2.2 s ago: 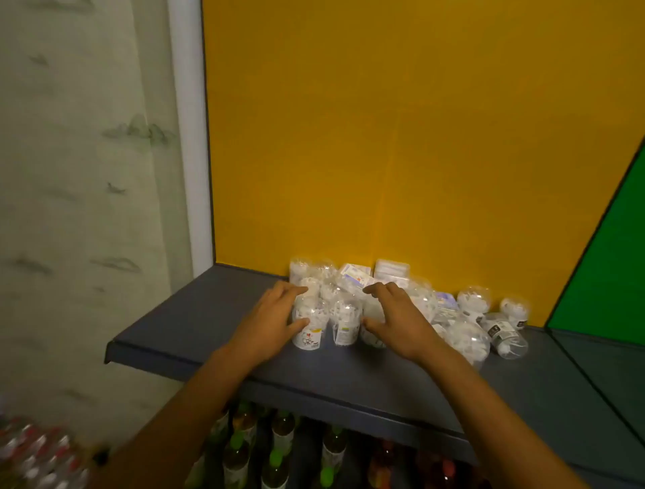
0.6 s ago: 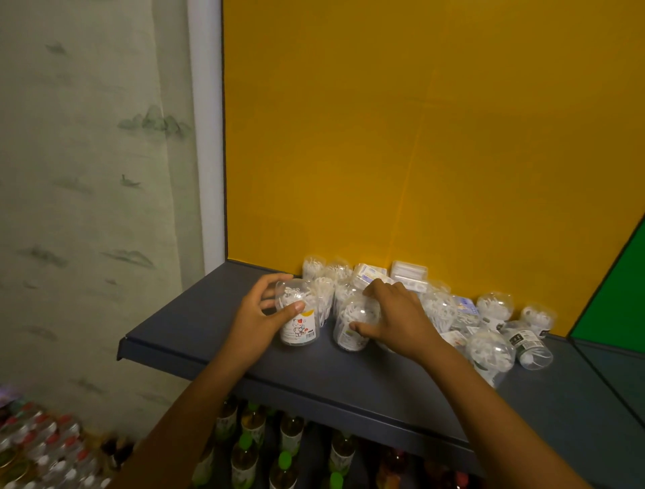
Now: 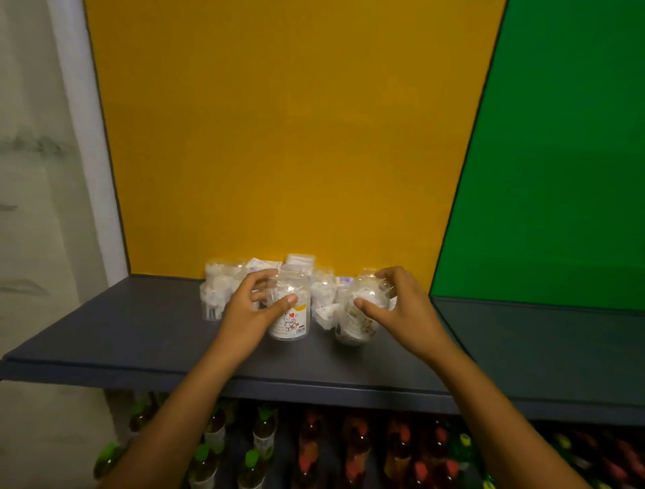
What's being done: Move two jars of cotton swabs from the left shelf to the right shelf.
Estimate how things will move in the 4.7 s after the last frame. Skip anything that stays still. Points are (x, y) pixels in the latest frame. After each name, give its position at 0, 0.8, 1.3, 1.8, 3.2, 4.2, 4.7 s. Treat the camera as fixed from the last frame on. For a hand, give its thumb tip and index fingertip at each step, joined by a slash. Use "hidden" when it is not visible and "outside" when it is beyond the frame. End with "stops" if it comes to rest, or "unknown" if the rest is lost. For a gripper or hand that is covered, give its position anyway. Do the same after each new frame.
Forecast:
clear cotton swab jar with cartoon label: (289, 305) (502, 328) (500, 283) (477, 284) (474, 295) stops
clear cotton swab jar with white and yellow label: (362, 311) (601, 351) (573, 293) (521, 284) (501, 293) stops
left hand: (295, 296)/(279, 271) (519, 322)/(488, 291) (513, 279)/(495, 258) (489, 281)/(472, 264) (468, 301)/(449, 283) (436, 312)/(420, 292) (338, 339)/(321, 318)
right hand: (357, 300)/(375, 277) (596, 343)/(610, 316) (573, 289)/(581, 271) (519, 280)/(528, 265) (502, 287)/(507, 277) (471, 311)/(470, 291) (384, 320)/(383, 296)

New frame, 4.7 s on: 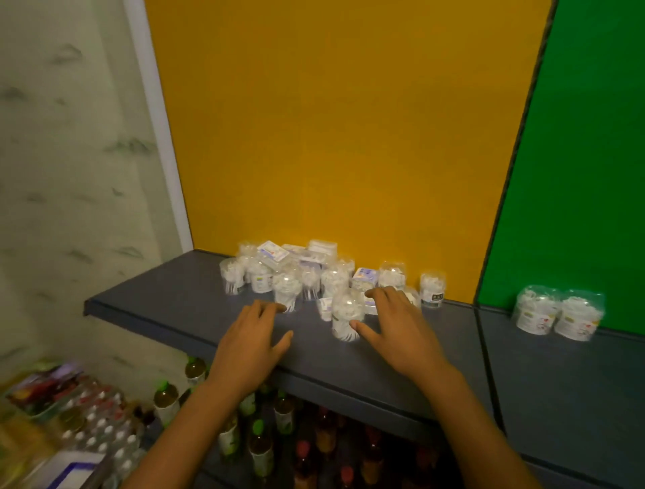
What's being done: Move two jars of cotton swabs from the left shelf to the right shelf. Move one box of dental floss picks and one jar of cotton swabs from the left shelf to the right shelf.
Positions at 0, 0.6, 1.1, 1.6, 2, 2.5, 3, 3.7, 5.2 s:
flat dental floss pick box: (273, 253) (273, 253) (271, 251) (275, 252) (254, 236) (237, 241) (268, 241) (402, 312) (548, 287)
clear cotton swab jar with bear label: (286, 289) (286, 289) (286, 289) (286, 289) (285, 289) (287, 292) (331, 278) (521, 370) (591, 333)
left hand: (293, 327)/(285, 304) (247, 258)/(242, 243) (263, 247)/(258, 238) (267, 248)/(263, 233) (246, 237)/(246, 231) (230, 242)/(229, 234) (258, 242)/(259, 230) (389, 311)/(386, 289) (534, 289)/(524, 277)
right hand: (351, 317)/(365, 291) (286, 258)/(298, 241) (288, 258)/(302, 244) (286, 262)/(301, 248) (267, 264)/(290, 255) (264, 280)/(287, 260) (312, 286)/(323, 251) (519, 400)/(538, 341) (602, 338)/(594, 298)

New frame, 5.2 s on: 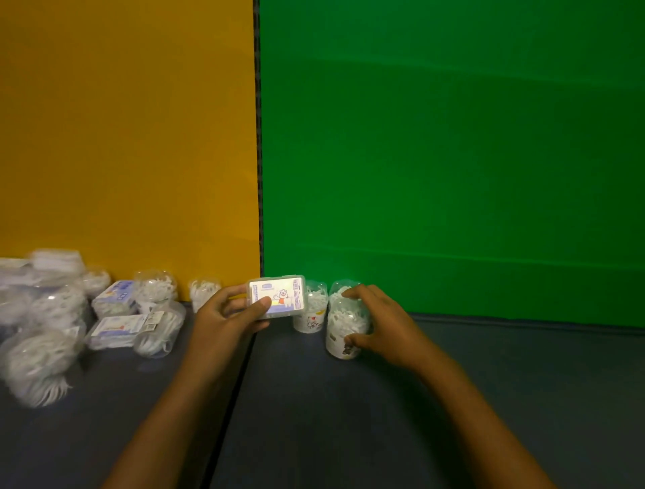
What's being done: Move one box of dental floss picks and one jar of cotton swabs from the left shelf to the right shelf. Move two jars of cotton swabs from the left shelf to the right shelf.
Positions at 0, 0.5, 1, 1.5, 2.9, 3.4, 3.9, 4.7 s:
flat dental floss pick box: (277, 296) (286, 299) (417, 299) (448, 324) (435, 325) stops
left hand: (267, 300)/(260, 285) (275, 304)/(267, 290) (406, 304)/(396, 290) (443, 323)/(423, 310) (395, 342)/(373, 305) outside/(99, 434) outside outside
right hand: (345, 338)/(343, 294) (356, 329)/(360, 292) (473, 323)/(480, 307) (492, 325)/(493, 312) (462, 326)/(462, 294) (261, 410)/(277, 351) (46, 385)/(70, 331) outside

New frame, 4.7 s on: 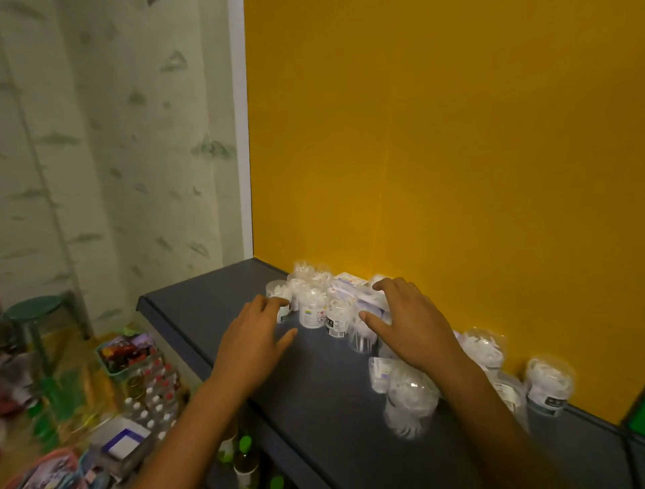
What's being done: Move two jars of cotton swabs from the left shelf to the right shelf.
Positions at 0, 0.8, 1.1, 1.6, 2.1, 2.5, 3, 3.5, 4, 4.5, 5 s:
clear cotton swab jar with black and green label: (279, 298) (279, 298) (276, 299) (241, 281) (229, 282) (271, 292) (373, 422) outside outside (632, 468) outside
clear cotton swab jar with white cartoon label: (313, 307) (313, 307) (313, 307) (314, 304) (304, 291) (356, 315) outside outside outside outside outside
left hand: (298, 325)/(288, 295) (280, 304)/(277, 280) (278, 303)/(273, 281) (229, 274)/(231, 258) (216, 274)/(220, 258) (258, 284)/(264, 265) (356, 410)/(370, 376) outside outside (623, 457)/(625, 419) outside
right hand: (361, 309)/(372, 287) (305, 293)/(325, 278) (303, 289)/(319, 274) (300, 304)/(311, 275) (288, 286)/(306, 262) (333, 303)/(362, 275) outside unknown

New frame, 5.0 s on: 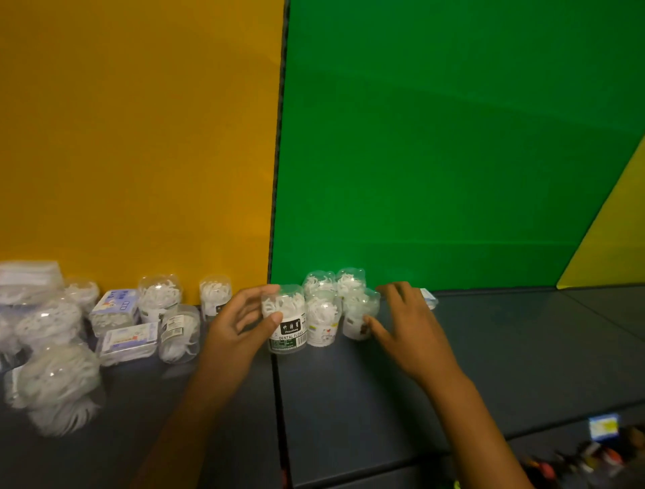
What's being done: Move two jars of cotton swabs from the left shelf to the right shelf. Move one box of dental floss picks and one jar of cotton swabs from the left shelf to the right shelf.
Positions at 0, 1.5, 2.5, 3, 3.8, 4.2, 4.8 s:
clear cotton swab jar with black and green label: (285, 319) (499, 305) (468, 290) (470, 289) (470, 289) (470, 289) hidden
left hand: (281, 316)/(278, 288) (519, 304)/(513, 282) (485, 292)/(482, 276) (488, 294)/(475, 274) (453, 398)/(423, 369) outside outside
right hand: (367, 316)/(379, 291) (568, 325)/(568, 308) (516, 292)/(513, 284) (521, 296)/(516, 287) (495, 360)/(472, 318) (413, 447)/(382, 370) (97, 400)/(102, 339)

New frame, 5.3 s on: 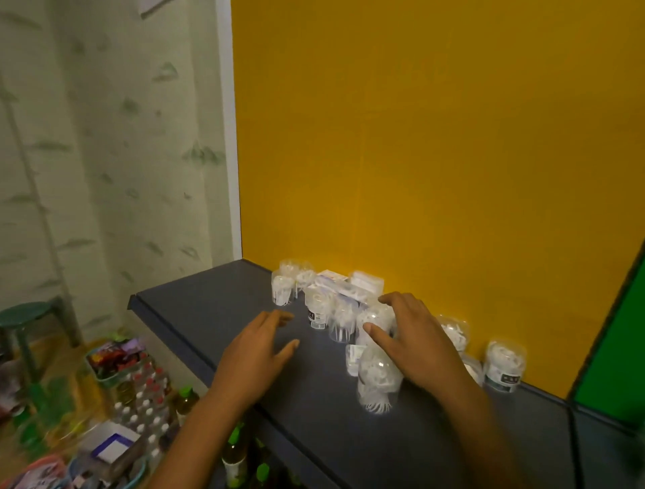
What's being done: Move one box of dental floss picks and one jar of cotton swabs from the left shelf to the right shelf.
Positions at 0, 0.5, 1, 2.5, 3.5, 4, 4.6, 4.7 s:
clear cotton swab jar with black label: (319, 308) (319, 308) (320, 306) (305, 279) outside outside outside outside
flat dental floss pick box: (367, 282) (367, 282) (367, 282) (388, 293) outside hidden hidden outside
left hand: (297, 339)/(292, 314) (308, 302)/(308, 280) (315, 315)/(315, 295) (306, 290)/(301, 270) outside outside outside outside
right hand: (365, 321)/(377, 297) (342, 292)/(358, 278) (335, 297)/(352, 281) (367, 305)/(379, 271) unknown

